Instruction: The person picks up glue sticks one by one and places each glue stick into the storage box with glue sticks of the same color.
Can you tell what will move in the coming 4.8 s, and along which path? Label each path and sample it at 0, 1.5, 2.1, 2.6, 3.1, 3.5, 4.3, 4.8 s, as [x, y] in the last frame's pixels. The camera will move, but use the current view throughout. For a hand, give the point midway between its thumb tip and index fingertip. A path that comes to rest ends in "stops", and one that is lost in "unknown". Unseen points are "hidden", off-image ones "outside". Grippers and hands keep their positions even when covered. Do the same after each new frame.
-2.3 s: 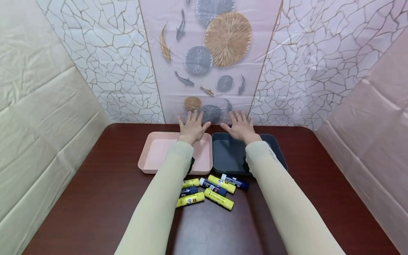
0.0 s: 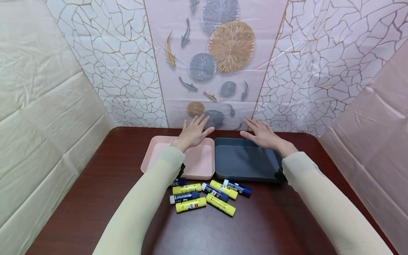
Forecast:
left hand: [215, 123] [225, 134] [229, 138] [230, 145] [230, 152] [231, 157] [233, 169] [231, 176]
right hand: [246, 126] [261, 139] [266, 138] [271, 138] [274, 140] [277, 141] [282, 145] [282, 149]

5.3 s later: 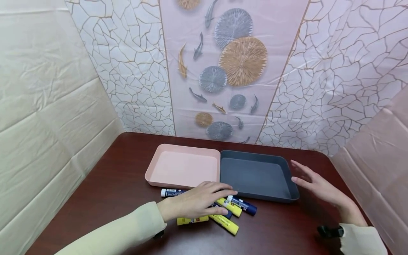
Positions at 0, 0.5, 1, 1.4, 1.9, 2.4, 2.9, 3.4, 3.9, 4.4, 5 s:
yellow glue stick: [224, 222] [224, 222] [224, 222] [224, 222] [224, 222] [225, 223] [225, 223] [226, 223] [227, 224] [229, 224] [231, 218]
left hand: [236, 200] [234, 205] [233, 210] [233, 217] [234, 222] [234, 223] [235, 223] [235, 223] [236, 223] [237, 222] [237, 217]

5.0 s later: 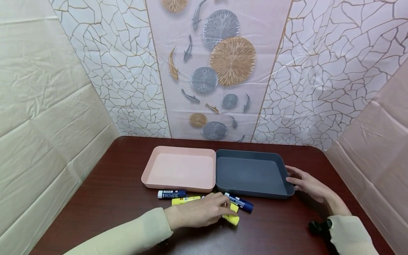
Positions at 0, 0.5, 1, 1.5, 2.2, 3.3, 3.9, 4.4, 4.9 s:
yellow glue stick: [228, 216] [226, 209] [224, 202] [220, 193] [211, 173] [198, 159] [194, 154] [191, 155] [190, 156]
left hand: [233, 215] [231, 208] [230, 203] [226, 192] [218, 174] [205, 159] [200, 155] [197, 155] [196, 156]

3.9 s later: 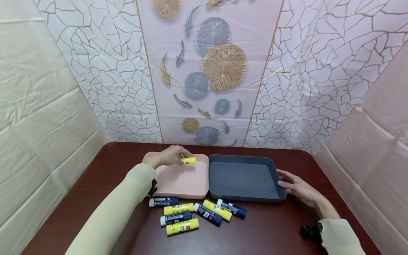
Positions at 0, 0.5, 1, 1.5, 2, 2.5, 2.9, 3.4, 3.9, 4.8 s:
left hand: [193, 161] [190, 160] [188, 161] [188, 164] [189, 159] [193, 159] [189, 163] [181, 170] [174, 179] [169, 198]

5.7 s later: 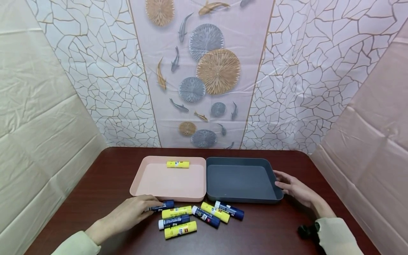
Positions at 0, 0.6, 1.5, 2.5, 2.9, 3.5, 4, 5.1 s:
blue glue stick: [160, 206] [154, 207] [153, 204] [167, 187] [172, 187] [183, 180] [192, 175] [211, 173]
left hand: [163, 208] [159, 208] [159, 202] [173, 187] [178, 187] [189, 181] [197, 175] [217, 172]

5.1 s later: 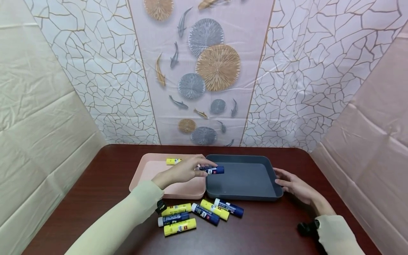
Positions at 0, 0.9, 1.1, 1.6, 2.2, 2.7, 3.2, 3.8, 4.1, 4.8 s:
blue glue stick: [211, 170] [226, 165] [229, 165] [234, 166] [240, 163] [240, 163] [236, 168] [234, 171] [234, 171] [234, 176]
left hand: [217, 170] [231, 164] [233, 164] [240, 165] [245, 162] [244, 161] [241, 166] stops

